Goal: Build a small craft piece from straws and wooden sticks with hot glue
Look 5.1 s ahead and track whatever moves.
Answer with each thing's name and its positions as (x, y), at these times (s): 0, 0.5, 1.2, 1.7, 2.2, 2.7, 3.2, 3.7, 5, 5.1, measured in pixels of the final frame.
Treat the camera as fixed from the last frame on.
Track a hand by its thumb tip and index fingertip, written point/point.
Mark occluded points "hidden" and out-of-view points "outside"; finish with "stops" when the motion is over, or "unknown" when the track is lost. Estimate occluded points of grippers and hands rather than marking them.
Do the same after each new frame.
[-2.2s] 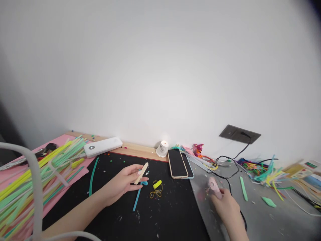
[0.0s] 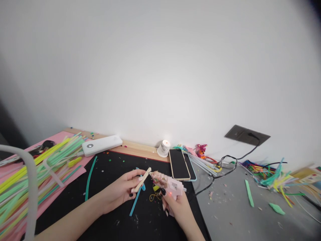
pink hot glue gun: (170, 185) (170, 185) (166, 192) (165, 194) (169, 187) (171, 183) (195, 188) (211, 196) (215, 201) (215, 201)
glued wooden craft sticks: (142, 179) (142, 180) (143, 179) (142, 178) (143, 179) (142, 181) (142, 180) (141, 179) (171, 166) (184, 164)
left hand: (144, 177)/(148, 175) (144, 178)/(148, 175) (144, 176)/(148, 173) (144, 176)/(147, 173) (144, 177)/(148, 175) (144, 180)/(148, 177) (144, 178)/(147, 176) (142, 178)/(144, 179) (142, 170)/(141, 158) (138, 164)/(135, 154)
right hand: (162, 191)/(158, 187) (162, 190)/(158, 189) (159, 201)/(157, 204) (158, 205)/(156, 207) (160, 193)/(158, 194) (163, 187)/(160, 184) (193, 194)/(190, 183) (216, 204)/(217, 201) (175, 170)/(177, 169) (186, 168)/(187, 168)

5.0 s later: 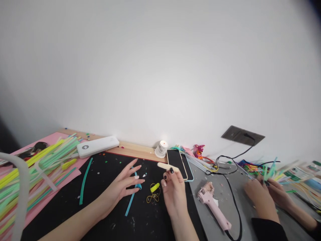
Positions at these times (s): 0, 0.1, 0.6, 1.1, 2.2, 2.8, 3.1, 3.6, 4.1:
glued wooden craft sticks: (168, 167) (180, 165) (156, 174) (146, 179) (144, 181) (144, 181) (144, 181) (150, 178) (182, 165)
blue straw craft piece: (131, 202) (131, 202) (131, 202) (131, 202) (131, 202) (131, 202) (131, 202) (131, 202) (126, 186)
left hand: (139, 171)/(137, 159) (135, 166)/(132, 156) (145, 185)/(144, 188) (146, 184)/(145, 184) (144, 181)/(145, 182) (144, 181)/(146, 182) (143, 181)/(145, 180) (143, 180)/(144, 176) (131, 168)/(124, 153)
right hand: (171, 171)/(173, 170) (182, 169)/(184, 169) (159, 176)/(160, 179) (151, 179)/(151, 182) (148, 182)/(149, 186) (149, 182)/(149, 183) (148, 184)/(149, 181) (154, 179)/(154, 178) (185, 171)/(187, 170)

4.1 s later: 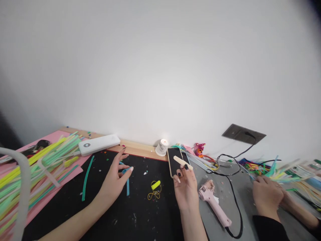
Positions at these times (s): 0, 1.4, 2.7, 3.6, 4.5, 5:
pink hot glue gun: (212, 199) (212, 199) (176, 174) (163, 181) (160, 185) (158, 187)
glued wooden craft sticks: (183, 163) (141, 174) (138, 170) (138, 170) (141, 170) (141, 171)
blue straw craft piece: (127, 183) (139, 199) stops
left hand: (132, 166)/(125, 151) (142, 175)/(143, 175) (140, 171)/(140, 172) (140, 172)/(141, 173) (141, 173)/(143, 174) (140, 175)/(143, 175)
right hand: (185, 168)/(188, 168) (153, 190)/(153, 179) (167, 178)/(166, 165) (156, 187)/(153, 173) (152, 191)/(148, 178) (149, 192)/(146, 180)

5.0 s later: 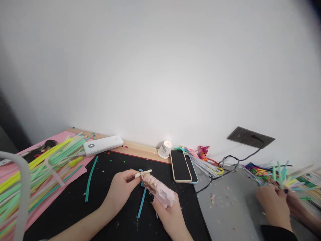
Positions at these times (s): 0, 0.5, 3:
pink hot glue gun: (160, 191) (174, 184) (166, 186)
right hand: (151, 196)/(148, 182) (165, 186)/(164, 173) (158, 192)/(154, 194)

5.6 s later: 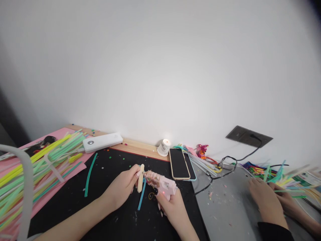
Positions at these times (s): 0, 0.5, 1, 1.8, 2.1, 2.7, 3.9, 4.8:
glued wooden craft sticks: (141, 178) (142, 182) (141, 180) (137, 172) (140, 179) (140, 179) (140, 184) (142, 185)
left hand: (141, 172)/(138, 181) (142, 175)/(139, 185) (141, 174)/(138, 184) (136, 167)/(132, 176) (141, 171)/(136, 181) (141, 170)/(135, 180) (143, 176)/(137, 186) (143, 177)/(139, 186)

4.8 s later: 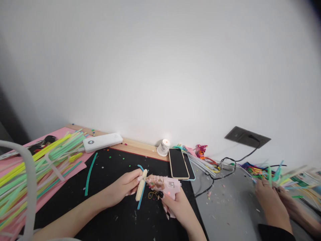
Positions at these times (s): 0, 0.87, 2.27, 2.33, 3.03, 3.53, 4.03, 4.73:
pink hot glue gun: (168, 185) (171, 180) (192, 182) (194, 184) (209, 195) (213, 204) stops
glued wooden craft sticks: (141, 185) (141, 190) (141, 182) (141, 181) (140, 178) (143, 178) (144, 187) (145, 188)
left hand: (143, 176)/(139, 185) (144, 180)/(139, 189) (143, 174)/(138, 183) (143, 173)/(137, 183) (141, 170)/(137, 180) (142, 171)/(139, 182) (146, 180)/(146, 189) (145, 180)/(145, 189)
right hand: (159, 193)/(163, 194) (164, 187)/(167, 194) (185, 190)/(182, 175) (189, 194)/(185, 177) (214, 205)/(213, 196) (188, 194)/(184, 189) (150, 184)/(147, 190) (150, 189)/(145, 189)

